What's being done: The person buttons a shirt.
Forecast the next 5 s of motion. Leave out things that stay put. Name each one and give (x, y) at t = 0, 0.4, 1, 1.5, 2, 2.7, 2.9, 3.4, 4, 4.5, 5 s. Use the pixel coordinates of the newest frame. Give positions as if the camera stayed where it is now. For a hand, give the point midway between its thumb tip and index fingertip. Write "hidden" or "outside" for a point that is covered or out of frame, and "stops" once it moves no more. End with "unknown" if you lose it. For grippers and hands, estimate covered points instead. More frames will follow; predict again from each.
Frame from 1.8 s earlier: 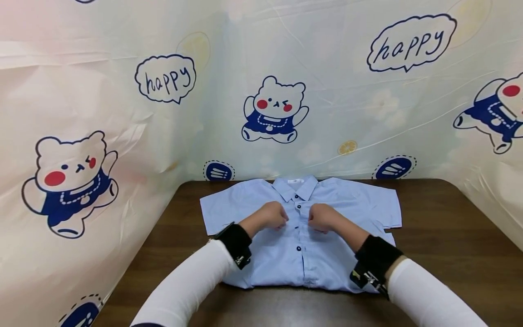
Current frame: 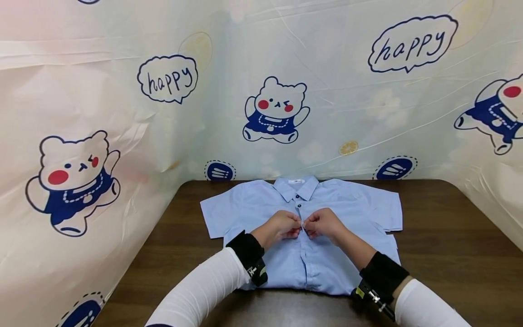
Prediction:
light blue short-sleeved shirt: (302, 235) (302, 236) (302, 235) (302, 235) (302, 236) (300, 223) stops
left hand: (294, 224) (295, 222) (294, 224) (292, 226) (270, 254) (263, 243) (263, 241) (284, 235) (287, 240) (294, 236) (295, 234)
right hand: (297, 227) (296, 229) (298, 227) (297, 228) (319, 253) (318, 238) (319, 236) (296, 239) (302, 239) (300, 239) (298, 237)

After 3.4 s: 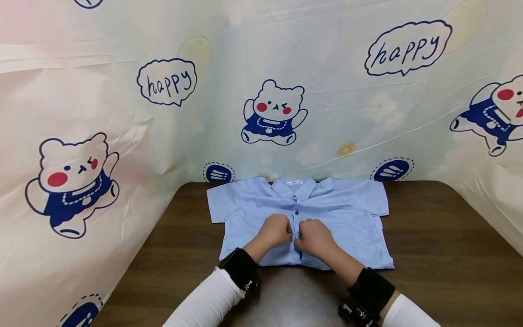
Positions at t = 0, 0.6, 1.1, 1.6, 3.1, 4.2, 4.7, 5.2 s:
light blue short-sleeved shirt: (298, 223) (300, 225) (299, 225) (299, 225) (299, 225) (299, 238) (298, 244) (302, 256)
left hand: (282, 236) (285, 241) (292, 238) (293, 235) (291, 240) (235, 276) (214, 286) (209, 227)
right hand: (294, 240) (300, 240) (298, 241) (296, 238) (295, 241) (351, 274) (372, 285) (385, 225)

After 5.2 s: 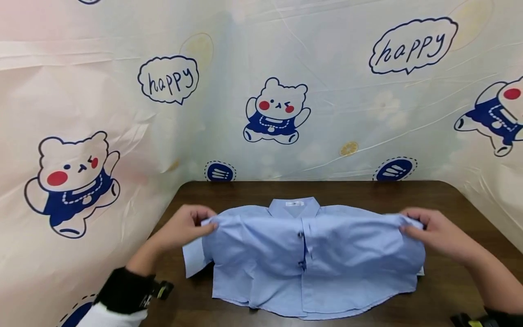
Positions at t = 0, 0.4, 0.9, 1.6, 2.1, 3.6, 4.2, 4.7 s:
light blue short-sleeved shirt: (306, 257) (302, 239) (299, 242) stops
left hand: (211, 227) (226, 197) (230, 206) (281, 199) (283, 205) (290, 205) stops
right hand: (389, 226) (361, 192) (351, 201) (288, 202) (295, 202) (293, 204) (293, 207) (293, 208)

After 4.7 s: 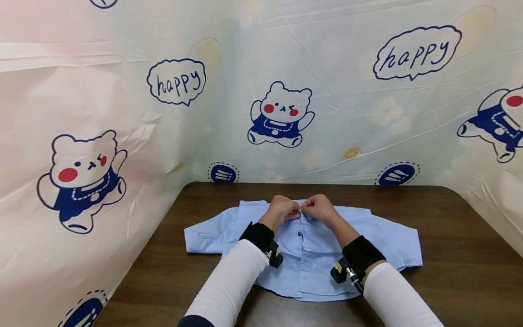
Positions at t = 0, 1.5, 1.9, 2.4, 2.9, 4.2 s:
left hand: (293, 206) (289, 228) (289, 238) (292, 236) (294, 234) (295, 229)
right hand: (296, 210) (298, 229) (298, 237) (300, 233) (299, 233) (297, 236)

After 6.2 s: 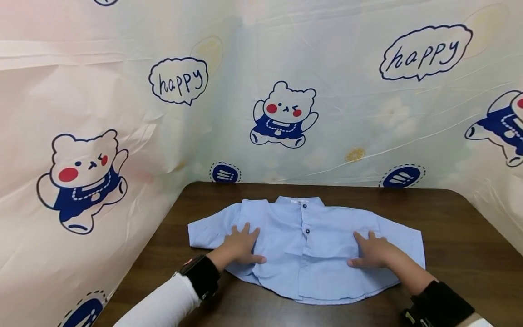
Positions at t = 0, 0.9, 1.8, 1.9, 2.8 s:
light blue short-sleeved shirt: (307, 249) (308, 229) (309, 226) (309, 228) (304, 255)
left hand: (255, 244) (247, 189) (236, 191) (234, 194) (204, 288)
right hand: (343, 250) (346, 193) (360, 199) (364, 202) unknown

